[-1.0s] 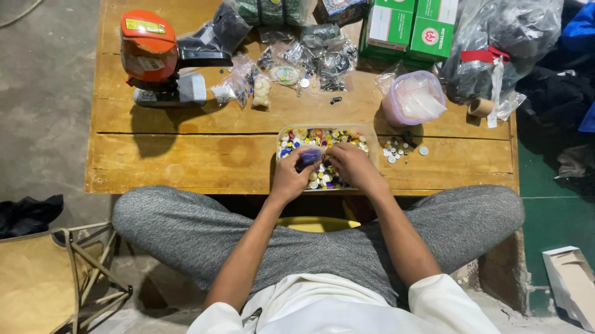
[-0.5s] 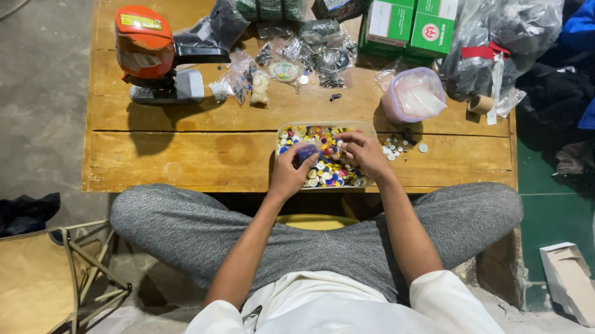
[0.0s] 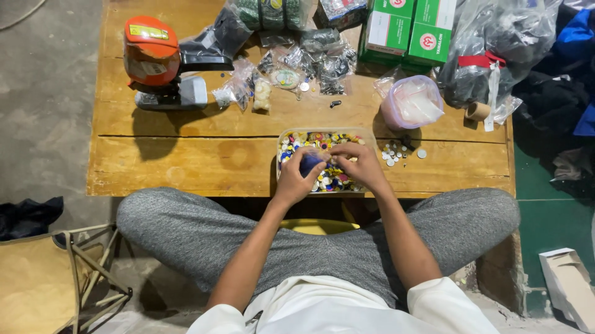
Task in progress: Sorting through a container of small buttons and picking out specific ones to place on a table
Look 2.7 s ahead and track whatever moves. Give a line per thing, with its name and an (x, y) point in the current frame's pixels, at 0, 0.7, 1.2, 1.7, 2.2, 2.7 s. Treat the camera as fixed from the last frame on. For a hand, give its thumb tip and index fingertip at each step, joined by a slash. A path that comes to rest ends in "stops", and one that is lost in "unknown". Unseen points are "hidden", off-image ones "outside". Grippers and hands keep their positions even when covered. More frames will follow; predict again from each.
left hand: (326, 164)/(317, 151) (333, 168)/(328, 158) (323, 158)/(318, 155) (320, 158)/(315, 156) (321, 159)/(321, 153) (319, 165)/(316, 152)
right hand: (333, 159)/(327, 152) (336, 155)/(332, 150) (331, 176)/(324, 163) (334, 161)/(329, 152) (341, 146)/(338, 142) (342, 155)/(336, 142)

